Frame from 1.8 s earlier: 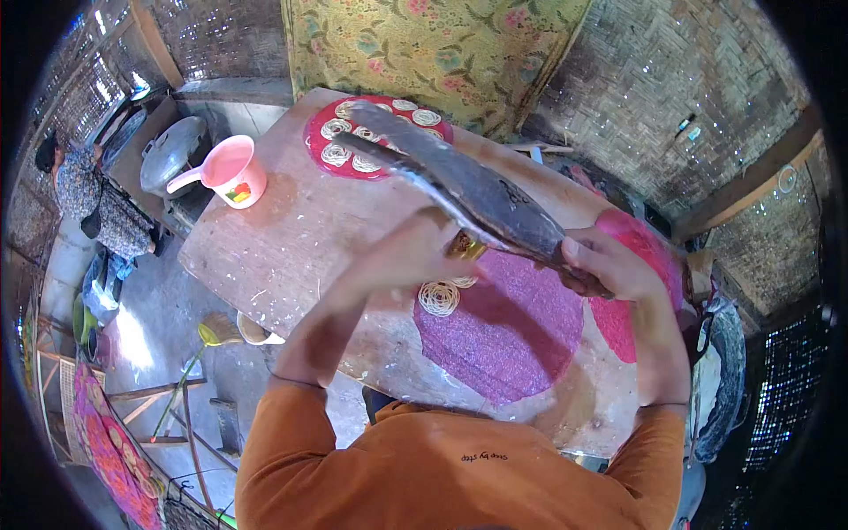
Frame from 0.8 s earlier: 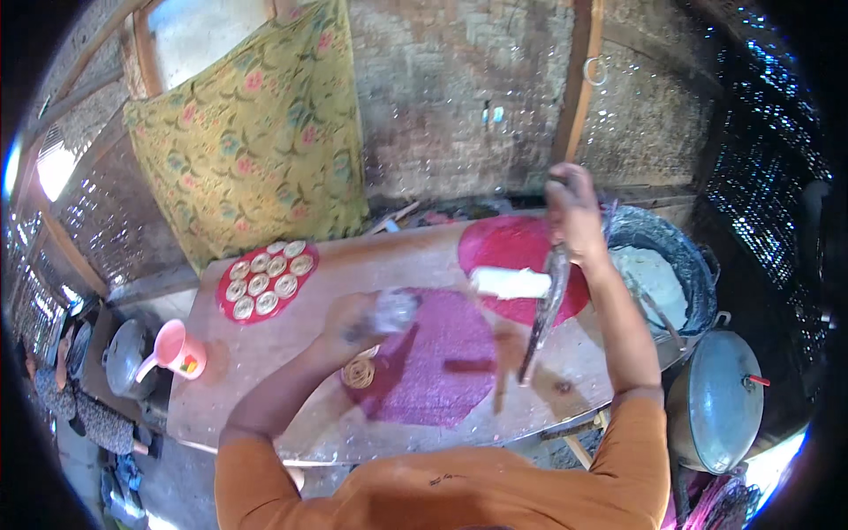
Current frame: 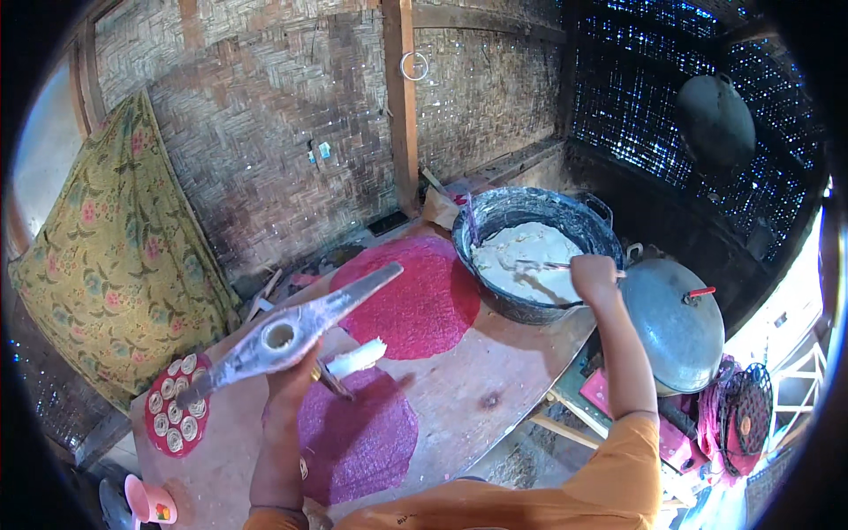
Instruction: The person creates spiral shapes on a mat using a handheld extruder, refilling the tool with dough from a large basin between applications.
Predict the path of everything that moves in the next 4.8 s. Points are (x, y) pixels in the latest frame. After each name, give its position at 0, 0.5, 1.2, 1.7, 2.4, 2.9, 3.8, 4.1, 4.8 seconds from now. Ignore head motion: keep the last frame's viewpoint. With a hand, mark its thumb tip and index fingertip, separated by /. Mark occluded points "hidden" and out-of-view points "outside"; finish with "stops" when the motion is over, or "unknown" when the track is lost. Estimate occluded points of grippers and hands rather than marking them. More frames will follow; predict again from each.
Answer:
brass extruder barrel with wooden handle: (280, 338) (273, 348) (309, 307) (270, 377) (246, 397) (246, 389) (247, 349) (248, 349) (224, 372)
extruder plunger with wooden handle: (338, 370) (343, 368) (229, 351) (204, 422) (188, 448) (193, 451) (210, 430) (203, 423) (345, 433)
long wooden dough spatula: (563, 268) (558, 240) (477, 237) (304, 381) (269, 410) (261, 391) (305, 369) (395, 271) (556, 300)
left hand: (315, 340)/(295, 321) (305, 345)/(294, 331) (312, 315)/(303, 292) (284, 379)/(267, 341) (255, 391)/(235, 366) (262, 394)/(242, 370) (259, 343)/(245, 329) (261, 349)/(239, 335) (232, 366)/(236, 360)
right hand: (581, 268)/(581, 269) (563, 243)/(563, 244) (550, 227)/(536, 219) (333, 394)/(315, 379) (311, 404)/(292, 393) (294, 378)/(273, 365) (349, 387)/(324, 365) (448, 328)/(432, 311) (357, 385)/(305, 410)

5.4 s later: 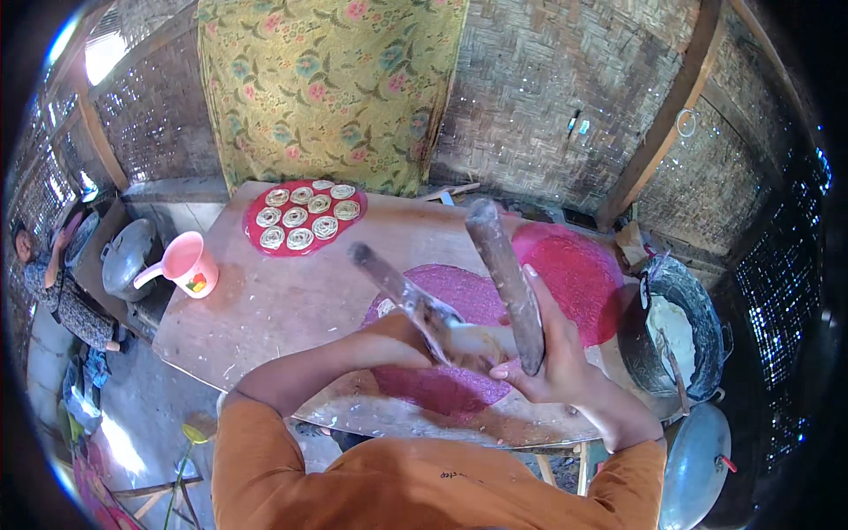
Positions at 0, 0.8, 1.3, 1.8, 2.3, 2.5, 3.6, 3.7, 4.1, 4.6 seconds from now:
brass extruder barrel with wooden handle: (424, 314) (467, 291) (452, 294) (423, 262) (421, 248) (430, 253) (462, 261) (459, 256) (468, 255) (469, 259)
extruder plunger with wooden handle: (510, 311) (487, 250) (484, 259) (455, 235) (447, 219) (456, 225) (484, 237) (480, 236) (487, 232) (487, 240)
left hand: (449, 360)/(461, 336) (357, 182)/(425, 147) (403, 181)/(435, 168) (377, 187)/(406, 181) (363, 176)/(387, 169) (366, 184)/(391, 173) (409, 194)/(426, 193) (403, 189)/(420, 189) (411, 188)/(426, 190) (410, 198)/(426, 198)
right hand: (492, 373)/(530, 272) (568, 322)/(479, 334) (542, 301)/(465, 327) (491, 249)/(462, 290) (485, 236)/(471, 271) (496, 239)/(484, 274) (521, 253)/(510, 282) (516, 255)/(509, 280) (526, 250)/(523, 281) (522, 254)/(523, 284)

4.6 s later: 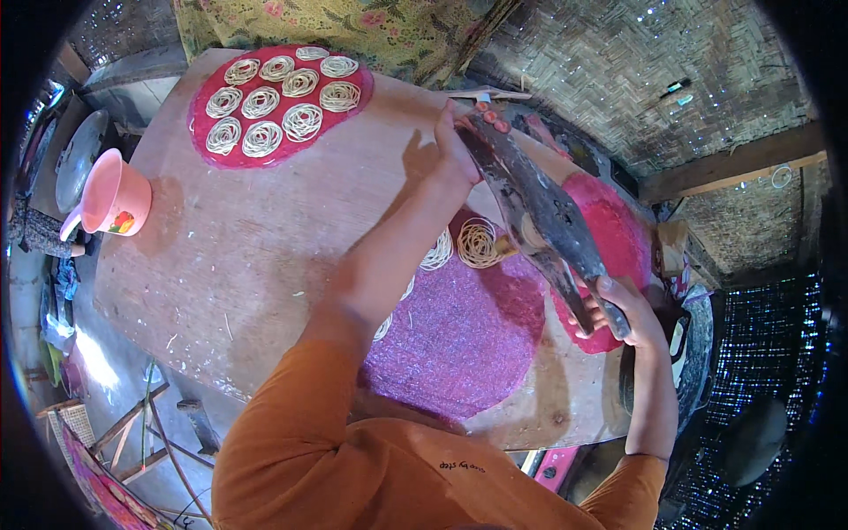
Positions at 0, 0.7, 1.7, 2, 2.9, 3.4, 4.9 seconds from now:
brass extruder barrel with wooden handle: (521, 236) (542, 258) (554, 272) (539, 245) (571, 312) (561, 315) (457, 300)
extruder plunger with wooden handle: (556, 219) (576, 243) (583, 261) (567, 240) (598, 306) (586, 308) (490, 287)
left hand: (447, 100)/(475, 110) (484, 119)/(513, 137) (494, 133)/(517, 150) (502, 105)/(516, 128) (547, 166)/(553, 189) (534, 182)/(541, 207) (374, 142)/(381, 168)
right hand: (605, 275)/(580, 299) (615, 288)/(582, 308) (622, 309)/(598, 335) (599, 296)/(577, 313) (630, 349)/(604, 377) (611, 352)/(592, 374) (545, 315)/(533, 359)

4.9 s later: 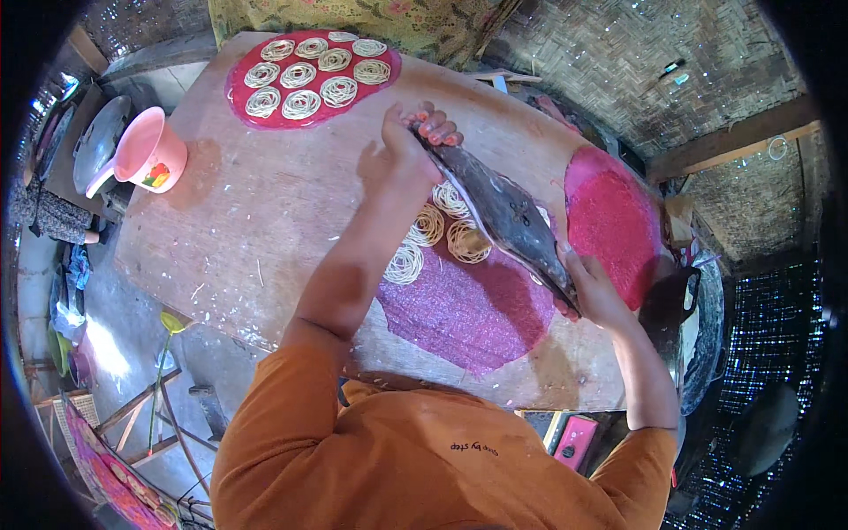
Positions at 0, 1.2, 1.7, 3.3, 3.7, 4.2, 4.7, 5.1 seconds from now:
brass extruder barrel with wooden handle: (486, 232) (249, 231) (235, 220) (527, 404) (524, 459) (646, 329) (704, 225) (624, 237)
extruder plunger with wooden handle: (515, 219) (279, 219) (265, 220) (570, 403) (661, 500) (692, 515) (695, 295) (624, 292)
long wooden dough spatula: (680, 380) (680, 380) (680, 380) (680, 380) (680, 380) (680, 380) (682, 365) (703, 353)
left hand: (409, 99)/(416, 119) (99, 150)/(193, 257) (87, 142)/(138, 240) (549, 410)/(559, 390) (556, 466)/(564, 456) (637, 368)/(648, 360) (709, 253)/(705, 217) (620, 229)/(630, 227)
right hand: (566, 245)/(557, 295) (481, 183)/(472, 174) (484, 181)/(477, 171) (607, 413)/(582, 408) (604, 524)/(661, 498) unknown

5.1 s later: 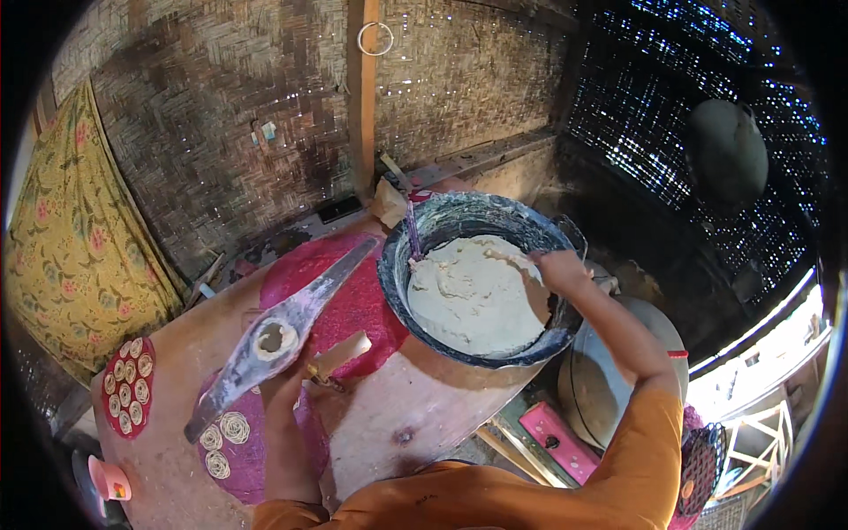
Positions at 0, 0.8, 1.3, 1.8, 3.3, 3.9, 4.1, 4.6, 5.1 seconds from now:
brass extruder barrel with wooden handle: (272, 341) (396, 270) (409, 264) (413, 255) (354, 273) (162, 351) (182, 384) (210, 505) (230, 493)
extruder plunger with wooden handle: (331, 362) hidden hidden hidden (259, 361) (290, 448) (288, 468) (187, 493) (183, 478)
long wooden dough spatula: (537, 258) (549, 262) (493, 277) (544, 262) (425, 295) (503, 322) (503, 322) (503, 322) hidden
left hand: (253, 346)/(274, 324) (413, 295)/(403, 248) (429, 256)/(405, 224) (436, 252)/(416, 215) (378, 274)/(351, 244) (174, 359)/(182, 354) (185, 387)/(189, 376) (234, 506)/(219, 486) (257, 518)/(250, 490)
right hand: (538, 268)/(532, 263) (618, 265)/(594, 252) (531, 297)/(498, 274) (556, 291)/(525, 263) (457, 332)/(441, 303) (335, 403)/(305, 403) (288, 425)/(239, 450) (203, 527)/(160, 440) (212, 523)/(185, 461)

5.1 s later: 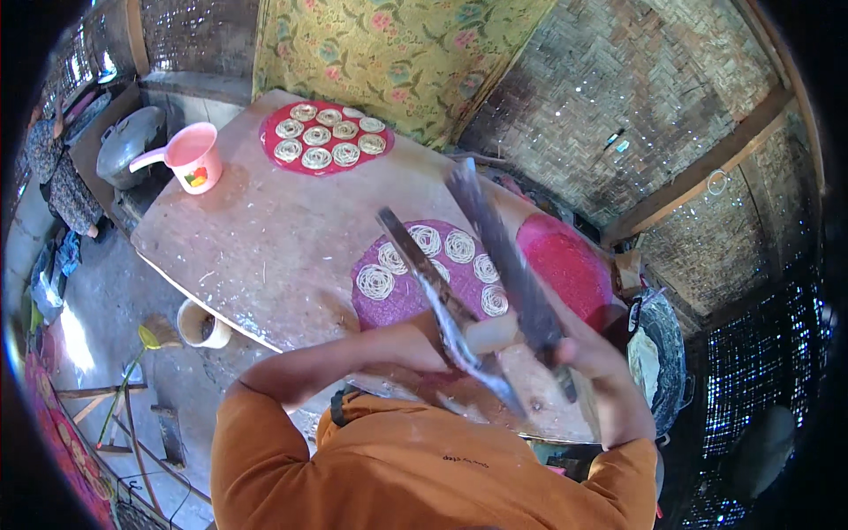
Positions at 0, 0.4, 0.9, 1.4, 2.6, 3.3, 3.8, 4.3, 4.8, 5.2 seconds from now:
brass extruder barrel with wooden handle: (453, 334) (510, 345) (402, 309) (397, 310) (410, 286) (443, 287) (438, 295) (459, 270) (479, 268) (488, 263)
extruder plunger with wooden handle: (523, 298) (580, 282) (439, 278) (431, 280) (444, 261) (467, 261) (460, 273) (486, 253) (502, 254) (510, 250)
left hand: (472, 378)/(480, 349) (447, 148)/(516, 121) (337, 198)/(370, 201) (311, 191)/(338, 196) (333, 169)/(357, 183) (363, 179)/(383, 192) (366, 192)/(383, 206) (394, 153)/(414, 173) (427, 163)/(444, 179) (431, 159)/(447, 176)
right hand: (544, 364)/(513, 284) (548, 339)/(475, 350) (486, 308)/(449, 334) (486, 316)/(464, 335) (487, 291)/(468, 315) (509, 289)/(505, 322) (501, 299)/(499, 331) (528, 274)/(507, 309) (535, 278)/(525, 313) (540, 274)/(533, 308)

